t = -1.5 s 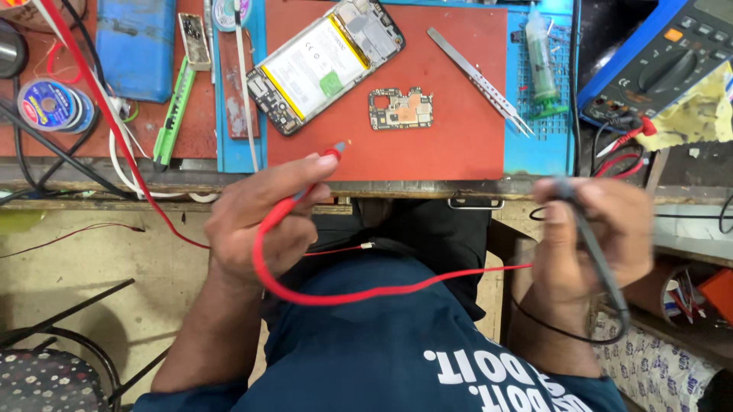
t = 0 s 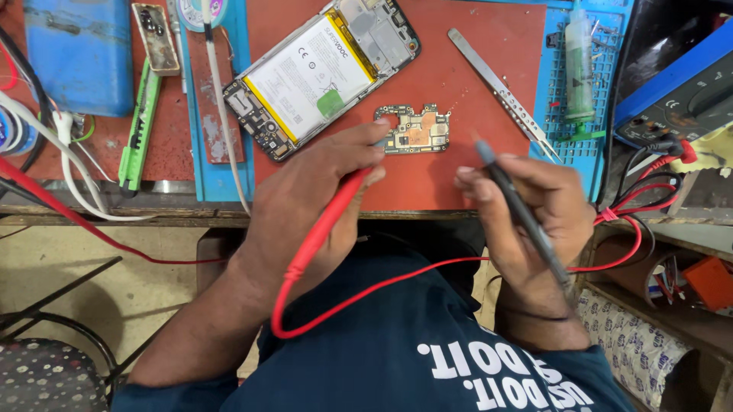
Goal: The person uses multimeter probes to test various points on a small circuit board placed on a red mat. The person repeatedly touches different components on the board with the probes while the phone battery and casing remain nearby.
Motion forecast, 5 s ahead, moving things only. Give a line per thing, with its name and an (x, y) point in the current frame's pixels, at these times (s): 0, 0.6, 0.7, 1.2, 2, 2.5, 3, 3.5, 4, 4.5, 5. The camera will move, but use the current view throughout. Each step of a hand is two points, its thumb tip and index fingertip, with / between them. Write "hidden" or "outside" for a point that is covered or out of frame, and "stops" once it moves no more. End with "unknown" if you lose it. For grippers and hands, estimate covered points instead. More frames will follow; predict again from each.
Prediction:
red multimeter probe: (332, 214) (358, 204) (359, 206) (359, 206) (375, 198) (367, 201) (374, 198) stops
left hand: (372, 175)/(366, 156) (391, 160)/(393, 145) (389, 164)/(393, 150) (392, 164)/(397, 150) (414, 158)/(412, 150) (399, 159)/(400, 147) (401, 163)/(400, 151) (412, 154)/(410, 146) stops
right hand: (486, 187)/(509, 164) (473, 180)/(482, 167) (469, 171)/(480, 163) (469, 174)/(479, 163) (484, 177)/(500, 166) (471, 175)/(483, 167) (478, 169)/(489, 160) stops

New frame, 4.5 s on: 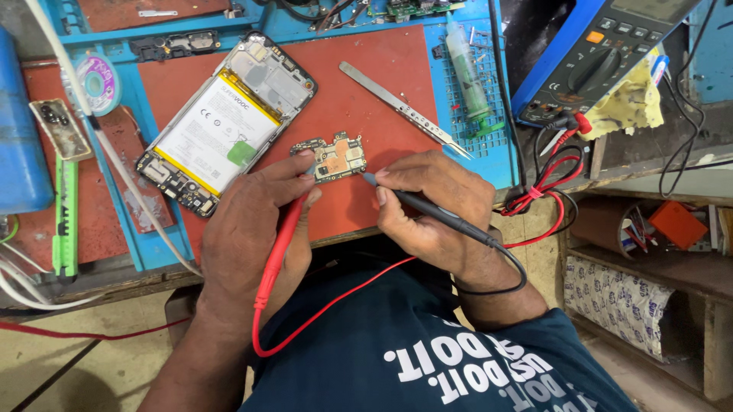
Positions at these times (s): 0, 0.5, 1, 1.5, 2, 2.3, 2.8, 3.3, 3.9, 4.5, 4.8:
red multimeter probe: (284, 239) (283, 237) (285, 236) (287, 239) (283, 241) (282, 248) (204, 291) (200, 295) (209, 285) (239, 264) (256, 257)
black multimeter probe: (428, 207) (428, 207) (431, 208) (432, 209) (427, 209) (423, 212) (428, 212) (352, 182) (396, 193) (349, 159) (344, 164)
small phone circuit board: (329, 158) (329, 158) (329, 158) (329, 158) (329, 158) (329, 158) (329, 158) (323, 168) (346, 162) (331, 150) (331, 158)
left hand: (314, 193)/(300, 189) (312, 192)/(302, 185) (315, 192)/(304, 185) (312, 194)/(302, 187) (314, 195)/(303, 189) (299, 208)/(290, 198) (244, 227)/(210, 224) (242, 234)/(211, 235) (248, 228)/(213, 221) (279, 218)/(259, 215) (291, 218)/(272, 208)
right hand: (381, 185)/(387, 176) (382, 184)/(385, 175) (383, 187)/(386, 177) (383, 188)/(387, 178) (379, 190)/(384, 178) (371, 194)/(376, 181) (380, 193)/(390, 181) (321, 198)/(322, 165) (348, 221)/(377, 187) (307, 195)/(316, 143) (312, 201)/(317, 157)

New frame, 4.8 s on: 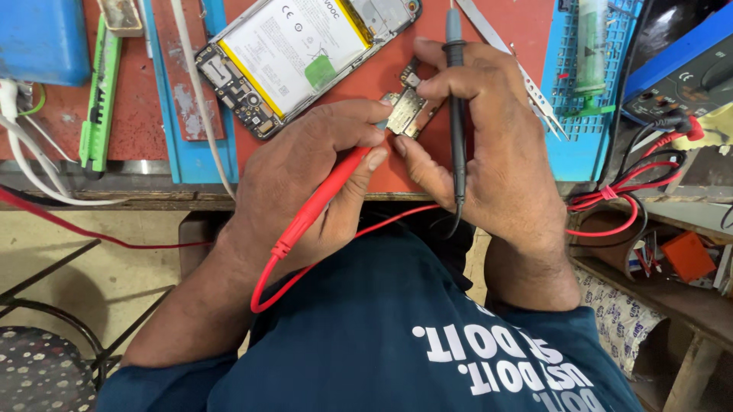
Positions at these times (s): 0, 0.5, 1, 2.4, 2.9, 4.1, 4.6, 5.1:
red multimeter probe: (326, 190) (330, 193) (339, 193) (346, 183) (348, 187) (344, 186) (355, 183) (357, 184)
black multimeter probe: (457, 109) (497, 209) (493, 202) (507, 196) (504, 199) (505, 200) (510, 201) (515, 204)
left hand: (376, 156)/(362, 137) (384, 153)/(372, 137) (383, 152)/(373, 141) (391, 150)/(388, 137) (403, 143)/(395, 130) (390, 149)/(386, 138) (410, 147)/(399, 137) (414, 147)/(402, 136)
right hand: (397, 143)/(434, 90) (452, 176)/(474, 157) (450, 171)/(460, 161) (460, 164)/(471, 153) (465, 165)/(473, 153) (459, 166)/(471, 156) (470, 165)/(480, 154) (473, 171)/(483, 156)

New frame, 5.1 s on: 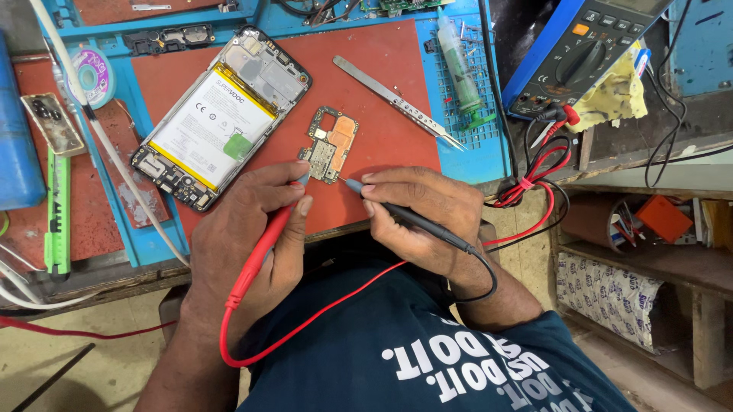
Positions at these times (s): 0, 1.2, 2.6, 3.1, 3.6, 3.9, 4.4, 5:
red multimeter probe: (266, 243) (264, 241) (267, 240) (264, 239) (224, 266) (202, 285) (200, 272) (241, 265)
black multimeter probe: (411, 216) (406, 214) (412, 213) (408, 212) (378, 168) (350, 167) (377, 189) (352, 199)
small phone circuit board: (329, 144) (329, 144) (329, 144) (329, 144) (329, 144) (326, 162) (333, 182) (317, 189)
left hand: (308, 198)/(290, 194) (303, 195)/(287, 191) (305, 198)/(286, 192) (306, 198)/(290, 194) (269, 213)/(247, 208) (245, 224)/(220, 224) (242, 228)/(213, 226) (278, 215)/(261, 212)
right hand: (370, 200)/(370, 187) (364, 197)/(365, 188) (368, 191)/(370, 182) (365, 192)/(367, 181) (336, 176)/(344, 146) (296, 207)/(321, 151) (329, 201)/(352, 175) (309, 219)/(322, 186)

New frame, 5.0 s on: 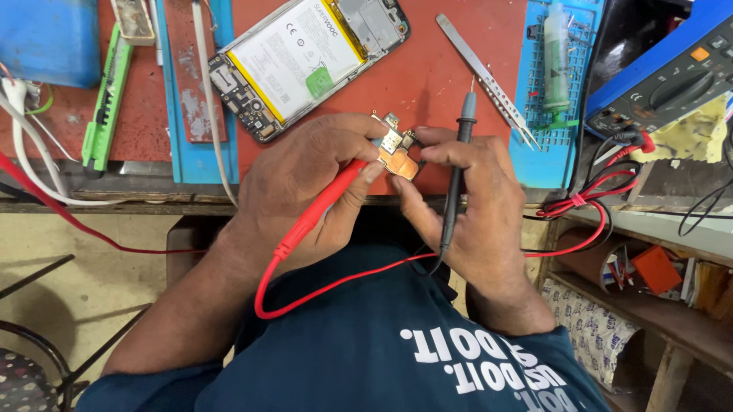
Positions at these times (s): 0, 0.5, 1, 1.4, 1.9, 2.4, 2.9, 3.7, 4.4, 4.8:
red multimeter probe: (323, 203) (337, 201) (342, 200) (343, 200) (344, 199) (345, 200) (349, 199) (349, 194) stops
black multimeter probe: (457, 172) (508, 168) (496, 175) (493, 176) (495, 175) (505, 174) stops
left hand: (379, 162)/(368, 152) (386, 162)/(379, 150) (389, 161)/(384, 143) (384, 159)/(382, 146) (392, 159)/(389, 148) (390, 161)/(391, 149) (397, 161)/(396, 147) (398, 158)/(395, 147) (393, 158)/(390, 144) (403, 154)/(399, 142)
right hand: (393, 176)/(434, 147) (487, 159)/(512, 113) (448, 146)/(459, 138) (443, 153)/(457, 140) (453, 151)/(465, 137) (458, 151)/(470, 137) (458, 149)/(468, 134) (460, 149)/(470, 135) (460, 149)/(471, 137) (467, 148)/(477, 136)

